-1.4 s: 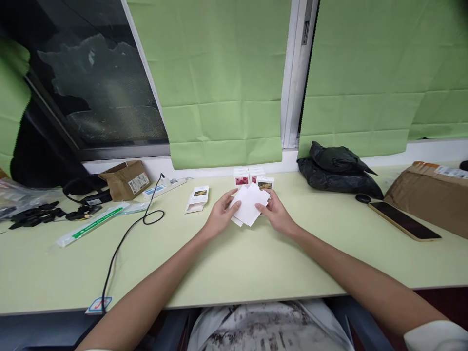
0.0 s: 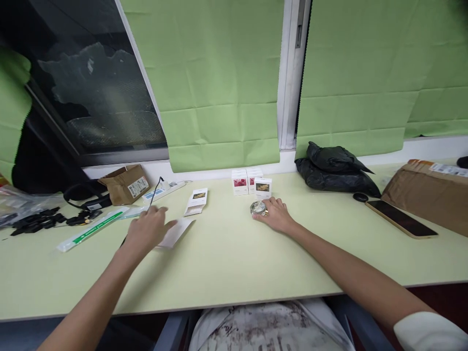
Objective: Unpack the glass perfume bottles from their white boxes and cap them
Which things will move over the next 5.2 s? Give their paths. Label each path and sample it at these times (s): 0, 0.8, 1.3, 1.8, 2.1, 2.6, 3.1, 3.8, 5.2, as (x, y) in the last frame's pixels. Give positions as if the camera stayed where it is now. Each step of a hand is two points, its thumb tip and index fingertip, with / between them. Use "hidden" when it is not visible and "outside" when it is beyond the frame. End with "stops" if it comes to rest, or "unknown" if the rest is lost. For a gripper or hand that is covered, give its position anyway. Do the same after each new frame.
round glass perfume bottle: (258, 208) (251, 216) (250, 220) (252, 221) (252, 219) (250, 217) (247, 219) (299, 186) (301, 189)
left hand: (180, 219)/(171, 212) (250, 219)/(251, 210) (259, 225)/(256, 220) (258, 226)/(254, 219) (257, 225)/(253, 217) (254, 225)/(251, 213) (253, 227)/(251, 217) (241, 209)/(246, 212) (245, 213)/(248, 213)
right hand: (254, 215)/(261, 205) (253, 227)/(257, 214) (251, 213)/(255, 210) (256, 203)/(254, 199) (264, 204)/(262, 201) (266, 215)/(258, 204) (253, 220)/(251, 214) (303, 183)/(303, 180) (308, 182)/(306, 176)

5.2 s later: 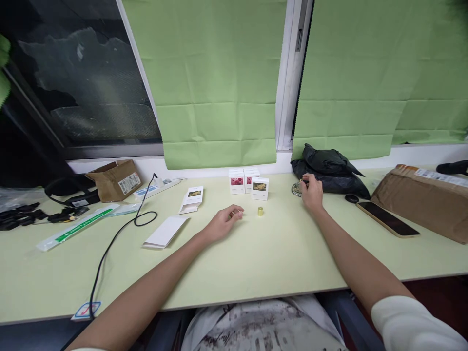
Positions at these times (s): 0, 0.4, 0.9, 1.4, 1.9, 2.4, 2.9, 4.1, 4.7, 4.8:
gold perfume cap: (260, 211) (260, 211) (260, 211) (260, 211) (260, 211) (261, 208) (291, 196) stops
white perfume box with yellow picture: (260, 188) (260, 188) (260, 188) (260, 188) (260, 188) (260, 188) (260, 188) (261, 186) (241, 210) (240, 210)
left hand: (242, 212)/(245, 212) (242, 213)/(245, 212) (241, 213)/(245, 212) (242, 214)/(244, 213) (242, 214)/(244, 213) (241, 212)/(243, 211) (241, 213)/(243, 213) (242, 214)/(244, 214) (243, 215)/(239, 203) (243, 214)/(241, 204)
right hand: (303, 183)/(302, 177) (303, 182)/(300, 177) (297, 186)/(294, 185) (298, 197)/(295, 196) (278, 193)/(278, 194) (262, 209)/(261, 208) (293, 194)/(288, 194) (264, 196)/(266, 188) (251, 216)/(245, 204) (250, 214)/(245, 198)

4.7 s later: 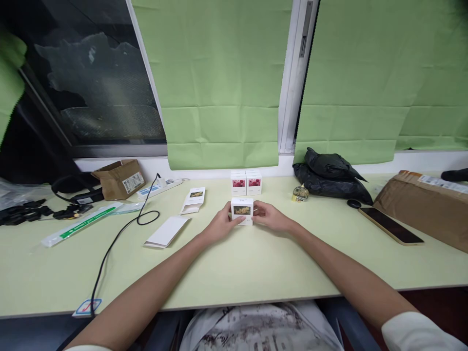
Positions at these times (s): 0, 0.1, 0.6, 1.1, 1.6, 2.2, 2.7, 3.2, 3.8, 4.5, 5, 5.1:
white perfume box with yellow picture: (242, 212) (242, 212) (241, 210) (242, 218) (241, 214) (238, 211) (242, 214) (242, 216) (238, 214) (230, 199) (235, 199) (235, 198)
white cardboard insert: hidden hidden hidden hidden hidden hidden hidden (252, 215) (261, 212) (282, 209) (278, 206) (278, 206)
left hand: (244, 217)/(240, 205) (245, 217)/(242, 206) (240, 217)/(241, 208) (243, 224)/(249, 209) (247, 225)/(245, 203) (245, 223)/(239, 204) (248, 229)/(242, 207) (249, 233)/(244, 207) (243, 226)/(238, 208) (218, 191)/(231, 191) (228, 197)/(239, 196) (228, 197)/(238, 195)
right hand: (252, 218)/(247, 206) (251, 216)/(246, 200) (254, 211)/(247, 204) (249, 222)/(246, 212) (251, 220)/(254, 217) (252, 215)/(247, 221) (255, 210)/(252, 214) (252, 215)/(255, 210) (276, 210)/(271, 208) (257, 205)/(258, 210) (252, 207)/(249, 209) (252, 206)/(249, 208)

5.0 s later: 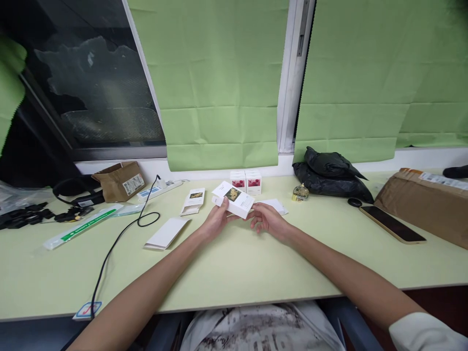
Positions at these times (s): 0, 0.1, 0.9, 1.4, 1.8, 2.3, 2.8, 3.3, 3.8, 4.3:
white perfume box with yellow picture: (235, 199) (235, 199) (235, 200) (237, 202) (232, 199) (233, 201) (238, 208) (244, 201) (247, 200) (248, 205)
left hand: (227, 197)/(239, 196) (228, 197)/(238, 196) (231, 203)/(236, 196) (230, 199)/(239, 198) (226, 195)/(234, 193) (227, 195)/(235, 196) (233, 201)/(238, 202) (239, 207)/(241, 201) stops
right hand: (252, 207)/(249, 209) (252, 206)/(249, 209) (255, 205)/(250, 208) (256, 216)/(251, 213) (257, 213)/(250, 208) (248, 217)/(248, 218) (252, 209)/(253, 205) (254, 209)/(253, 207) (256, 205)/(252, 204) (258, 204)/(253, 205)

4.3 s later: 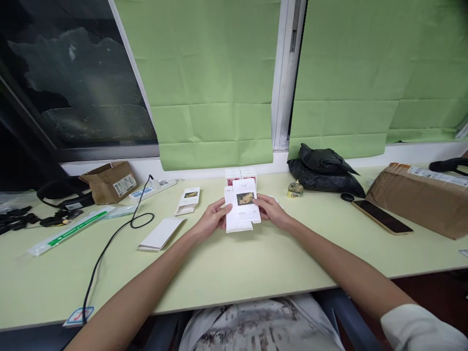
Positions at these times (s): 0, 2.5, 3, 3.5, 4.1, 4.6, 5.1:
white cardboard insert: (161, 234) (161, 234) (161, 234) (161, 234) (168, 230) (137, 242) (137, 242)
white perfume box with yellow picture: (243, 204) hidden (158, 200) (161, 203) (154, 202) stops
white cardboard insert: (271, 203) (271, 203) (271, 203) (271, 203) (271, 203) (263, 205) (258, 203)
white perfume box with yellow picture: (189, 199) hidden (172, 198) stops
right hand: (252, 202)/(248, 203) (248, 208)/(245, 208) (248, 208)/(245, 211) (249, 208)/(246, 210) (250, 208)/(247, 212) (272, 191)/(270, 194) (270, 190)/(268, 192)

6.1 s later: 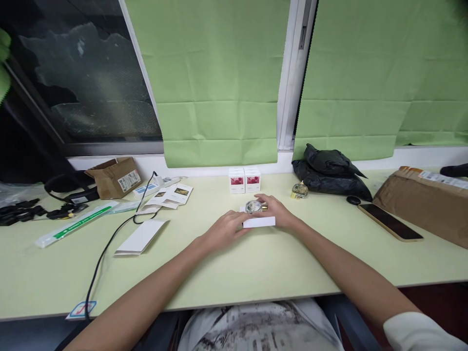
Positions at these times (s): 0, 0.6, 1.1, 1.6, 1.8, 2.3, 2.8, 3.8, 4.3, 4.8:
white cardboard insert: (258, 220) (216, 199) stops
round glass perfume bottle: (253, 207) (255, 208) (250, 214) (249, 216) (248, 219) stops
gold perfume cap: (264, 207) (266, 204) (261, 210) (256, 207) (257, 205) (251, 207) (251, 207) (261, 208) stops
left hand: (249, 229)/(254, 224) (216, 198)/(208, 184) (243, 223)/(248, 205) (255, 231)/(249, 207) (254, 231)/(250, 208) (249, 231)/(255, 210) (254, 225)/(251, 221) stops
right hand: (254, 215)/(254, 196) (257, 219)/(256, 195) (253, 229)/(251, 200) (250, 221)/(250, 203) (251, 211)/(251, 207) (250, 213)/(249, 209) (250, 213)/(249, 210) (262, 212)/(261, 209) (255, 208)/(251, 204) (259, 202)/(256, 200)

